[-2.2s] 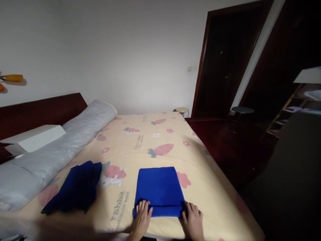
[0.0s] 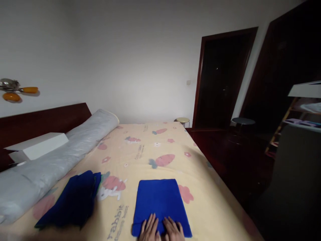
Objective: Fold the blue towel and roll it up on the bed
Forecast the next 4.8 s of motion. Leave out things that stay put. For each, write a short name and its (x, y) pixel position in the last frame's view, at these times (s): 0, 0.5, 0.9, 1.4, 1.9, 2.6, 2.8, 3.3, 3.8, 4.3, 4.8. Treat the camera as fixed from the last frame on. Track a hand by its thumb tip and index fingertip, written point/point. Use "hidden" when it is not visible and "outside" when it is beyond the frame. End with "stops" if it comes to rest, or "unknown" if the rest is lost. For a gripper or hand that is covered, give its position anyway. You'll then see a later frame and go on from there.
blue towel: (160, 206) (160, 205) (160, 199) (161, 199) (160, 207) (160, 210) (160, 215) (161, 210) stops
left hand: (152, 230)/(157, 217) (150, 216)/(155, 203) (154, 197)/(157, 187) (143, 204)/(145, 193) (145, 240)/(155, 230) (136, 235)/(144, 231) unknown
right hand: (167, 232)/(162, 220) (170, 213)/(168, 201) (163, 202)/(159, 192) (184, 198)/(181, 188) outside/(170, 230) (186, 240)/outside outside/(182, 236) (172, 235)/(165, 224) (174, 235)/(170, 221) (174, 226)/(172, 214) (177, 215)/(175, 206)

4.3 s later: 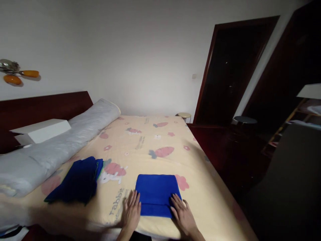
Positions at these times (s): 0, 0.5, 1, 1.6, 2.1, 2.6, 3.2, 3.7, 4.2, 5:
left hand: (139, 203)/(141, 193) (139, 199)/(140, 189) (143, 193)/(145, 182) (149, 202)/(153, 191) (145, 185)/(146, 177) (142, 226)/(152, 208) (134, 214)/(142, 205) (132, 211)/(137, 207) (148, 208)/(152, 203) (140, 197)/(142, 189)
right hand: (170, 208)/(169, 199) (173, 200)/(172, 192) (169, 195)/(169, 186) (167, 209)/(163, 199) (169, 185)/(169, 179) unknown

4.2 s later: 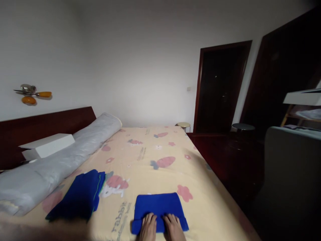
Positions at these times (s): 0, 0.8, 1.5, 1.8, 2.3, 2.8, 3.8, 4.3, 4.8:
left hand: (152, 222)/(156, 216) (143, 210)/(145, 200) (152, 216)/(155, 202) (152, 237)/(156, 220) (136, 226)/(144, 217) (153, 214)/(158, 207) (148, 215)/(151, 203) (144, 216)/(150, 207) (155, 213)/(157, 200)
right hand: (170, 230)/(163, 217) (173, 215)/(172, 206) (168, 214)/(168, 201) (177, 238)/(169, 221) (183, 224)/(178, 219) (164, 214)/(160, 208) (183, 220)/(178, 206) (178, 214)/(172, 210) (163, 217)/(158, 201)

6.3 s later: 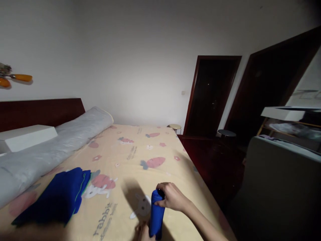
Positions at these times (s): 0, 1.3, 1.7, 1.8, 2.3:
blue towel: (157, 214) (160, 215) (160, 216) (161, 216) (174, 205)
left hand: (150, 236)/(150, 221) (157, 239)/(155, 223) (154, 236)/(154, 224) (154, 237)/(155, 226) outside/(161, 225)
right hand: (157, 205)/(158, 195) (159, 208)/(162, 196) (159, 207)/(163, 200) (159, 208)/(163, 199) (181, 196)/(180, 187)

